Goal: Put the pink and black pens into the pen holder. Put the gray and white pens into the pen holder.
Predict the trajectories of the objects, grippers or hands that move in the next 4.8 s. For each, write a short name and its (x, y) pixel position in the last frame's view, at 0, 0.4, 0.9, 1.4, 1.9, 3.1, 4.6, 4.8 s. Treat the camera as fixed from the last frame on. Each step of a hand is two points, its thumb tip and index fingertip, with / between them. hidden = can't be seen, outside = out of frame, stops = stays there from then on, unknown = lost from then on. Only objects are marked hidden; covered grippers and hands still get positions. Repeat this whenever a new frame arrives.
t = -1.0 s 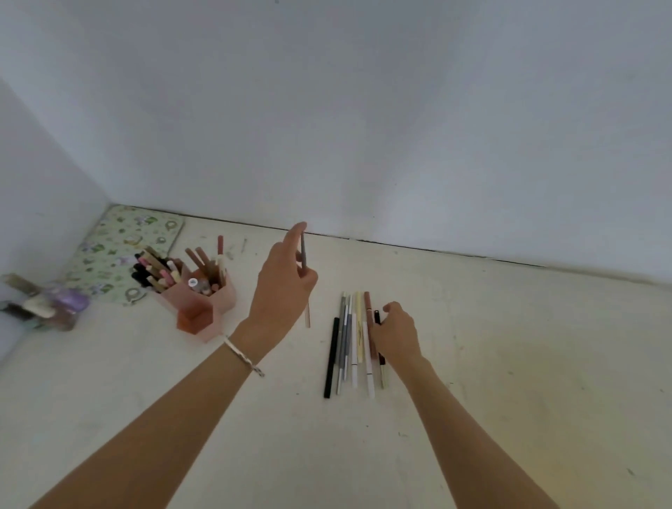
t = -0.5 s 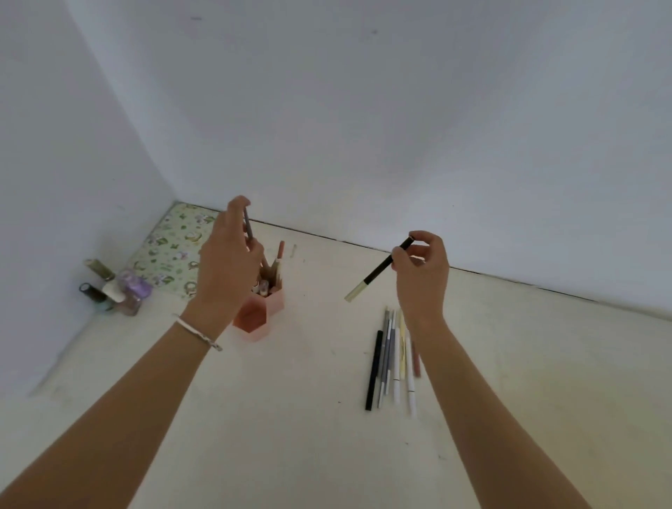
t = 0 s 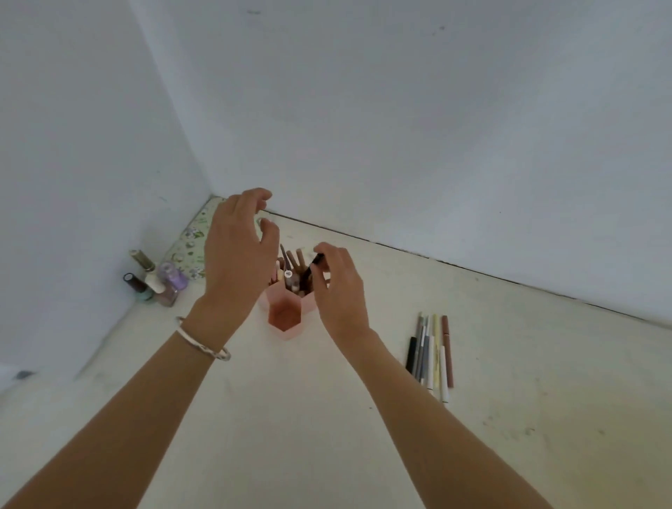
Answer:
black pen: (411, 357) (411, 357) (414, 375) (436, 286) (304, 262) hidden hidden hidden
brownish-pink pen: (447, 352) (447, 352) (447, 352) (481, 322) (398, 241) hidden hidden hidden
white pen: (443, 375) (443, 375) (443, 375) (443, 375) (443, 375) (443, 375) (365, 242) (334, 234)
left hand: (262, 220)/(266, 193) (389, 299)/(393, 290) (420, 346)/(413, 336) (418, 254)/(423, 227) (299, 251)/(302, 239) (421, 342)/(418, 331) (306, 247)/(299, 253) (265, 202)/(267, 200)
right hand: (318, 267)/(313, 252) (435, 279)/(433, 248) (494, 335)/(494, 310) (483, 333)/(488, 297) (405, 238)/(426, 206) (543, 335)/(534, 316) (373, 240)/(388, 207) (346, 231)/(355, 205)

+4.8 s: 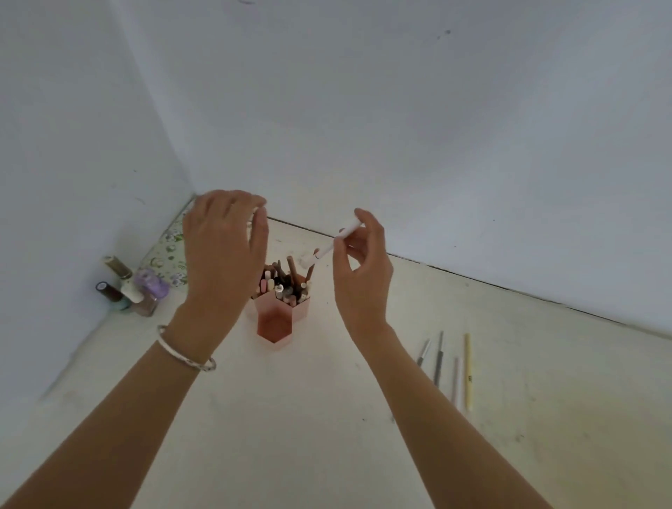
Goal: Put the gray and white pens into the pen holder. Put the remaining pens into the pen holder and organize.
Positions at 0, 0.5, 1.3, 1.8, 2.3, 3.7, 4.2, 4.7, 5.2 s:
slim silver pen: (423, 354) (423, 354) (538, 324) (341, 219) hidden hidden hidden hidden hidden
yellow pen: (468, 372) (468, 372) (471, 380) (471, 272) (338, 254) hidden hidden hidden hidden
silver pen with gray grip: (439, 367) (439, 367) (439, 367) (439, 367) (439, 367) (436, 269) (295, 242) hidden hidden
white pen: (456, 383) (456, 383) (456, 383) (456, 383) (456, 383) (458, 357) (396, 251) (303, 273) hidden
pink hexagonal pen holder: (277, 317) (277, 317) (277, 317) (277, 317) (277, 317) (277, 317) (277, 317) (277, 317) (274, 304)
left hand: (256, 209)/(258, 205) (378, 269)/(386, 260) (446, 291)/(457, 240) (295, 208)/(286, 160) (256, 225)/(260, 202) (424, 266)/(424, 205) (292, 250)/(297, 215) (222, 218)/(226, 199) (273, 289)/(250, 262)
right hand: (342, 240)/(352, 213) (407, 260)/(401, 242) (475, 341)/(482, 336) (491, 249)/(491, 235) (357, 236)/(360, 222) (454, 346)/(456, 323) (400, 239)/(417, 215) (307, 264)/(303, 253) (279, 309)/(298, 285)

